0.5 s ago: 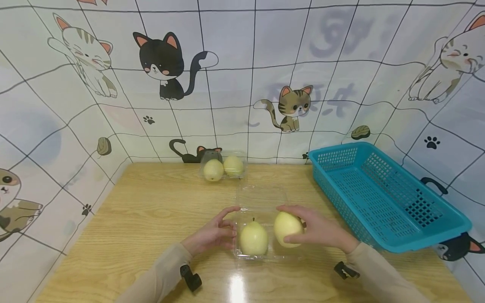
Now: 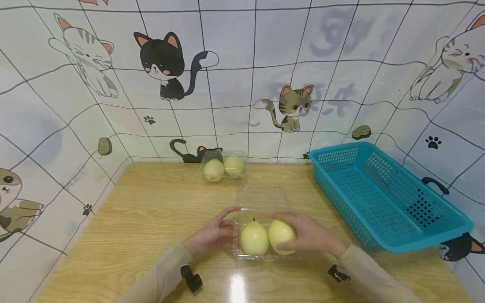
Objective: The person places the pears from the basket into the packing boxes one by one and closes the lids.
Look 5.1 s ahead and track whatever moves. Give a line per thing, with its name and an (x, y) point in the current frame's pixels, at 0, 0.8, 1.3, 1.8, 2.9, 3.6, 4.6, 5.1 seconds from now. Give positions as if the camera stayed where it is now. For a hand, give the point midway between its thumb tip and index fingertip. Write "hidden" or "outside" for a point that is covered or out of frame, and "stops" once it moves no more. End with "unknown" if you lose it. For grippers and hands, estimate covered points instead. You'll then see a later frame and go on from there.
left hand: (241, 221) (242, 221) (242, 221) (240, 219) (234, 211) (235, 204) (239, 199) (241, 199)
right hand: (276, 232) (274, 232) (277, 229) (283, 223) (292, 213) (296, 205) (292, 196) (293, 196)

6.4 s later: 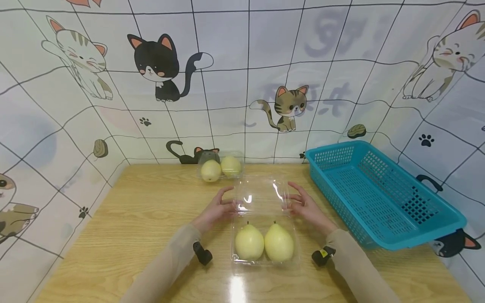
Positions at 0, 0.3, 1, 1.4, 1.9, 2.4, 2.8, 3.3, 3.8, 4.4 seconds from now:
left hand: (238, 197) (237, 196) (237, 194) (237, 193) (235, 194) (233, 198) (232, 201) (230, 208) (228, 218) (227, 227)
right hand: (293, 193) (292, 191) (290, 191) (293, 191) (294, 193) (297, 198) (299, 203) (302, 212) (305, 221) (304, 231)

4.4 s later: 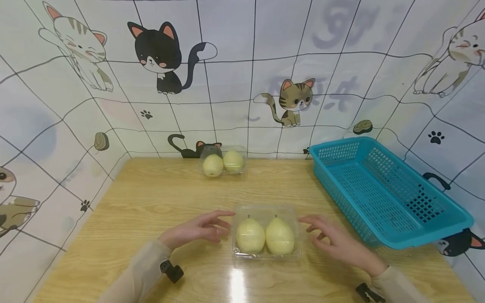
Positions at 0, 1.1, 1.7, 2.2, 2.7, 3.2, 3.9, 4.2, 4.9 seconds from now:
yellow pear: (280, 237) (280, 237) (278, 233) (276, 228) (274, 221) stops
clear plastic clamshell box: (266, 231) (265, 232) (264, 228) (263, 224) (261, 216) stops
left hand: (230, 224) (232, 229) (236, 226) (236, 223) (237, 217) stops
right hand: (308, 229) (303, 232) (298, 228) (296, 223) (293, 216) stops

